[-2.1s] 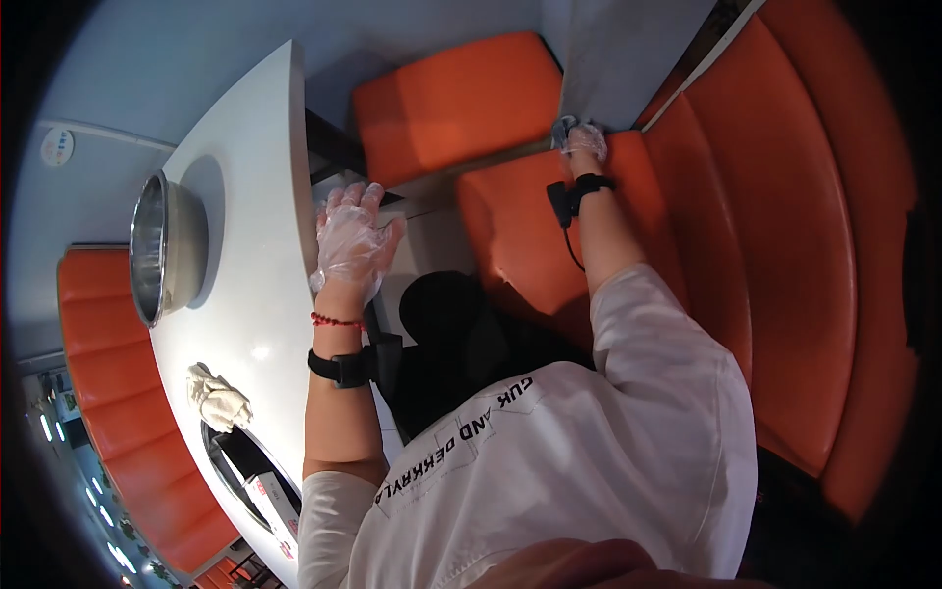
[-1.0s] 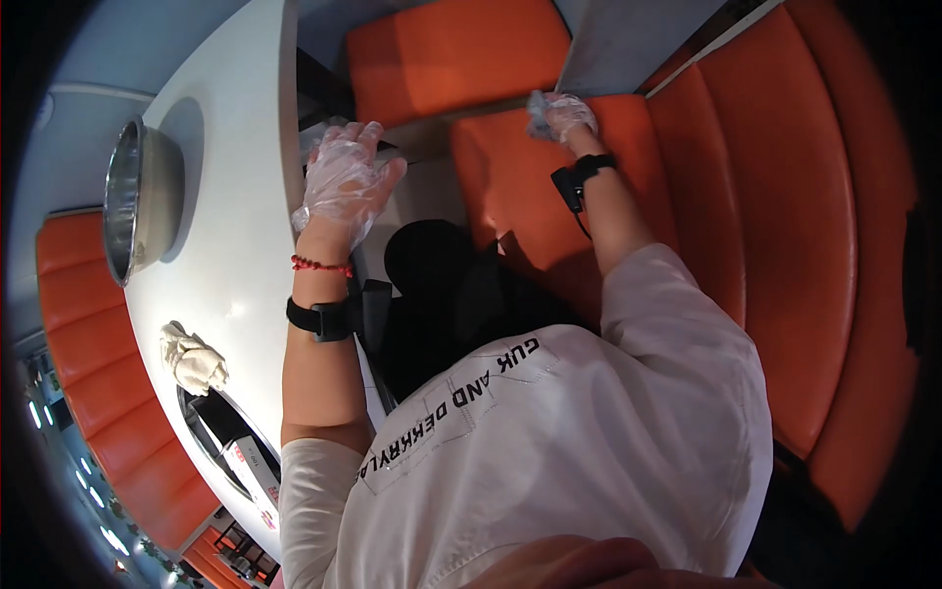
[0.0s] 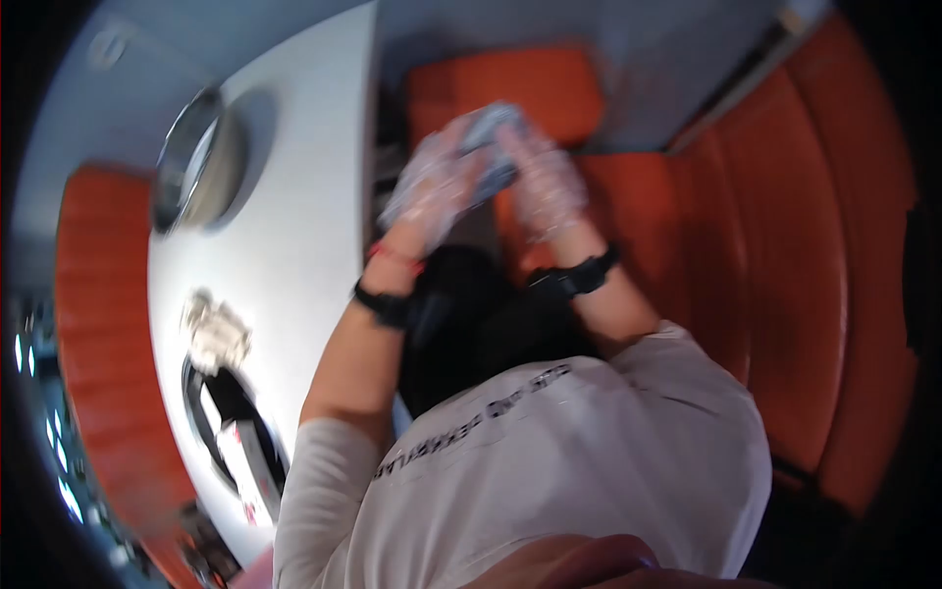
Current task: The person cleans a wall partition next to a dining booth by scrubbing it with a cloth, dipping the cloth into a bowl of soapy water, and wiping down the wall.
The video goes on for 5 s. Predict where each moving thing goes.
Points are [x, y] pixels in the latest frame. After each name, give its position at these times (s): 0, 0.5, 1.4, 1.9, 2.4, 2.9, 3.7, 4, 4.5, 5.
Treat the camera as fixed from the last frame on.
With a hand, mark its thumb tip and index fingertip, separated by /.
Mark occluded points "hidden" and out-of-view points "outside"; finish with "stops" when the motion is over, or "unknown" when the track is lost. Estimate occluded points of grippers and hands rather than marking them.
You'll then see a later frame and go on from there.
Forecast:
blue-gray cleaning cloth: [492, 140] [674, 61] outside [636, 49] outside outside [663, 58] outside outside [688, 63]
left hand: [486, 156]/[483, 117] [497, 179]/[480, 115] [481, 185]/[469, 125] [480, 187]/[469, 127] [479, 187]/[469, 129] [457, 173]/[446, 118] [416, 159]/[386, 115] [417, 162]/[387, 118] [419, 164]/[392, 124] [419, 165]/[395, 128]
right hand: [504, 130]/[506, 118] [678, 52]/[684, 34] outside [643, 67]/[631, 47] [695, 10]/outside outside [676, 66]/[661, 52] outside outside [704, 71]/[696, 48]

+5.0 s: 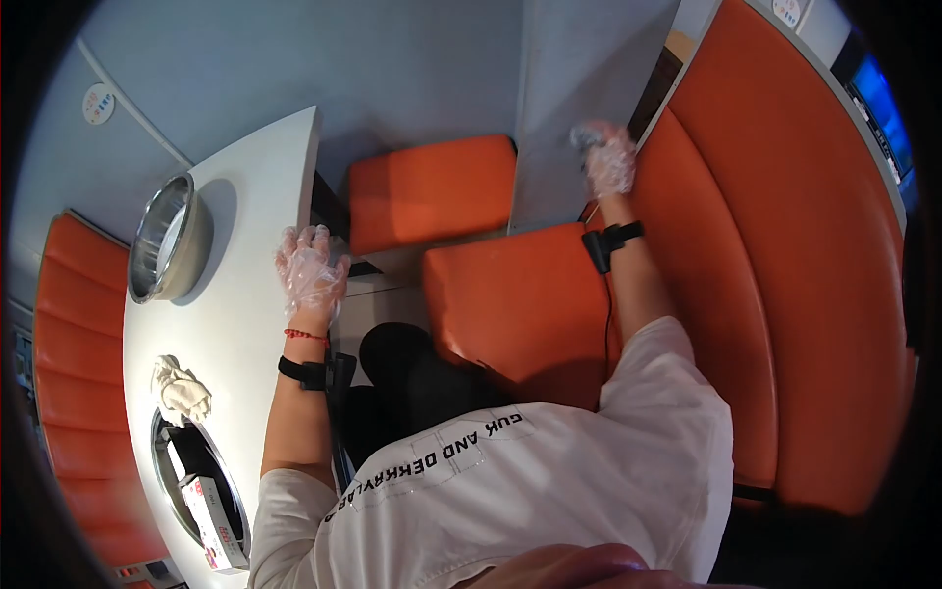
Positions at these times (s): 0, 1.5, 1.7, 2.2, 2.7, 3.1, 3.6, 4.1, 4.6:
blue-gray cleaning cloth: [584, 137] [563, 132] [550, 198] [551, 181] [488, 134] [393, 192] [419, 201] [396, 204] [313, 188]
stainless steel bowl: [169, 239] [169, 239] [169, 239] [169, 239] [169, 239] [169, 239] [176, 245] [193, 250] [216, 239]
left hand: [341, 262]/[323, 230] [345, 257]/[327, 228] [346, 256]/[329, 226] [348, 253]/[332, 224] [349, 250]/[331, 225] [212, 242]/[178, 238] [192, 254]/[187, 252] [226, 253]/[214, 256] [257, 258]/[242, 254]
right hand: [600, 141]/[591, 120] [569, 135]/[578, 121] [559, 187]/[565, 180] [557, 180]/[568, 174] [489, 120]/[509, 108] [382, 174]/[405, 145] [411, 186]/[433, 156] [394, 193]/[391, 167] [295, 173]/[300, 140]

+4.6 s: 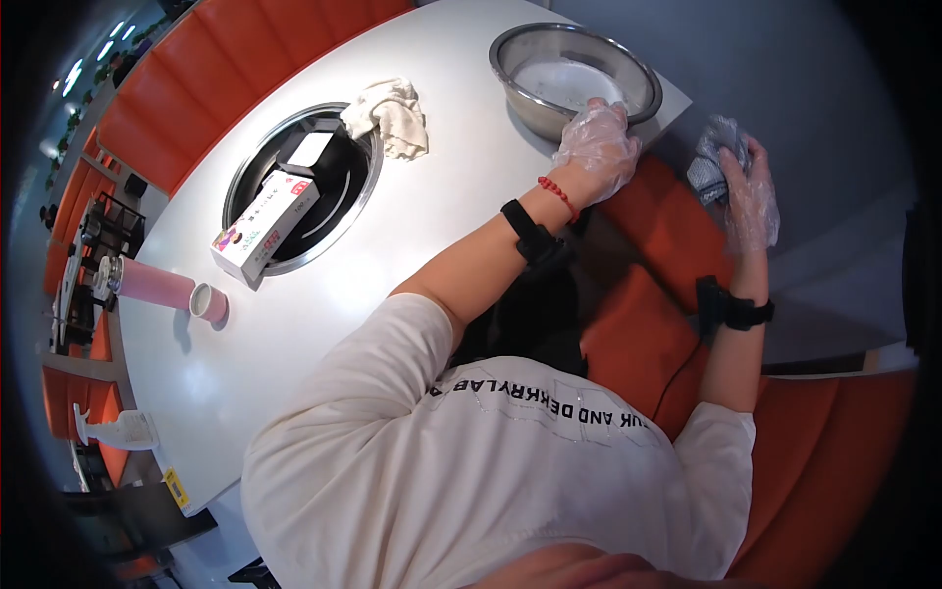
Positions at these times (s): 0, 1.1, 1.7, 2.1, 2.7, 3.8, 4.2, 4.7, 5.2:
blue-gray cleaning cloth: [714, 165] [630, 99] [641, 69] [658, 71] [652, 89] [659, 90] [650, 89] [645, 63] [708, 103]
stainless steel bowl: [574, 81] [589, 76] [597, 78] [599, 80] [594, 82] [594, 80] [593, 79] [597, 76] [606, 79]
left hand: [633, 141]/[616, 122] [620, 123]/[608, 113] [618, 121]/[606, 108] [619, 121]/[605, 109] [618, 120]/[603, 107] [618, 121]/[602, 110] [618, 122]/[603, 112] [620, 128]/[610, 116] [632, 128]/[613, 115]
right hand: [725, 147]/[735, 132] [626, 95]/[621, 88] [646, 63]/[654, 51] [669, 72]/[659, 43] [662, 87]/[652, 86] [663, 98]/[658, 79] [657, 98]/[646, 88] [641, 81]/[636, 60] [707, 120]/[703, 95]

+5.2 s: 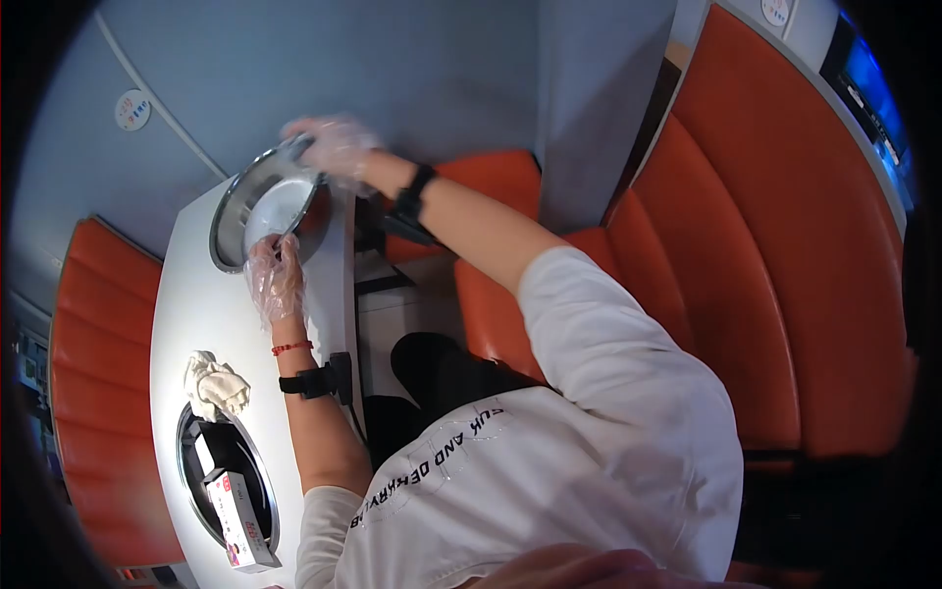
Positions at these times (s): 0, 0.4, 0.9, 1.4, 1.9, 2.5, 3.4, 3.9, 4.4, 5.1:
blue-gray cleaning cloth: [299, 144] [516, 66] [556, 6] outside outside [627, 146] outside [638, 9] [640, 126] [645, 157]
left hand: [289, 234]/[279, 239] [292, 236]/[264, 217] [393, 241]/[378, 202] [411, 282]/[403, 253] stops
right hand: [310, 157]/[293, 144] [526, 53]/[529, 40] [567, 29]/[541, 9] outside outside [636, 142]/[620, 139] outside [653, 24]/[635, 6] [650, 130]/[638, 113] [656, 158]/[650, 133]

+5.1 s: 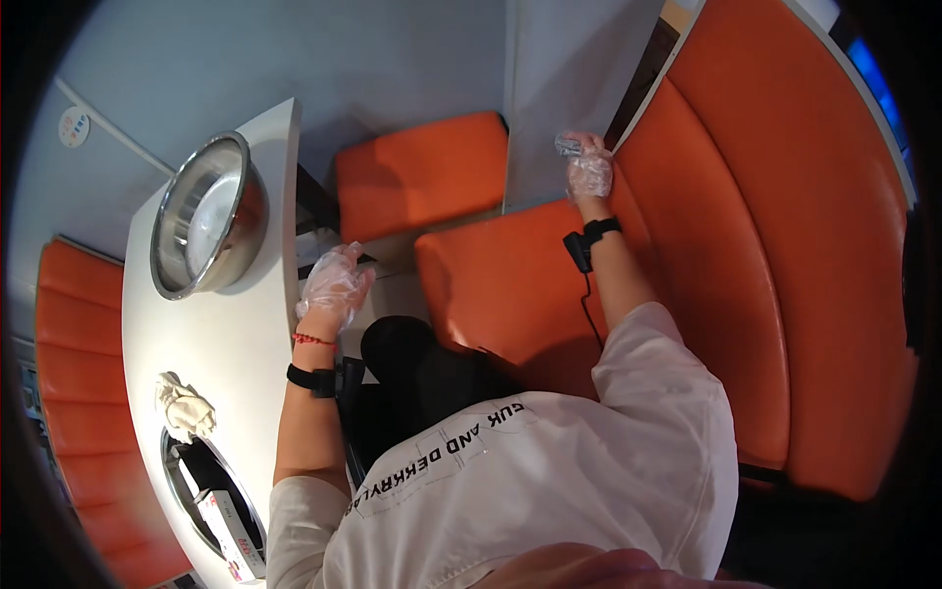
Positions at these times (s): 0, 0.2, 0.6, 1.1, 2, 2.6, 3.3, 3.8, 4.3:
blue-gray cleaning cloth: [568, 146] [604, 89] [581, 133] [593, 101] [602, 51] [570, 156] [500, 82] [514, 2] [494, 108]
left hand: [368, 274]/[356, 250] [367, 278]/[355, 254] [370, 275]/[358, 251] [367, 277]/[354, 254] [368, 284]/[354, 259] [370, 280]/[357, 258] [364, 284]/[352, 263] [363, 283]/[352, 262] [360, 283]/[351, 271]
right hand: [578, 147]/[574, 126] [608, 98]/[618, 79] [585, 129]/[595, 113] [595, 94]/[613, 89] [616, 27]/[634, 31] [574, 139]/[586, 138] [505, 100]/[498, 79] outside [504, 102]/[510, 93]

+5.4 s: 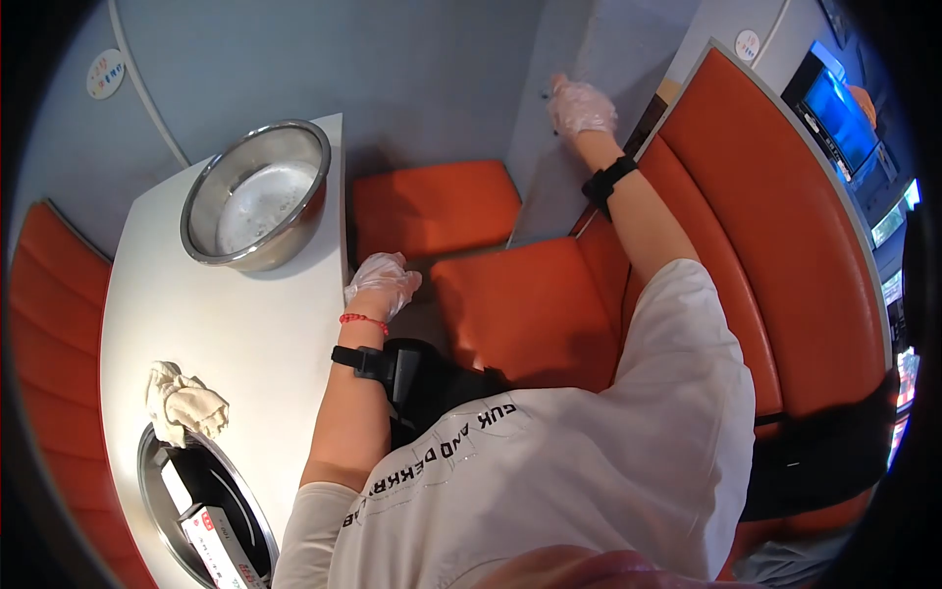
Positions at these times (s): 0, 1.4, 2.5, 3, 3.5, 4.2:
blue-gray cleaning cloth: [553, 106] [540, 248] [559, 163] [566, 168] [540, 207] [574, 151]
left hand: [409, 279]/[397, 260] [552, 258]/[521, 238] [551, 181]/[562, 173] [557, 183]/[567, 172] [536, 216]/[545, 210] [563, 170]/[574, 156]
right hand: [565, 82]/[567, 73] [553, 249]/[539, 235] [583, 282]/[588, 270] stops

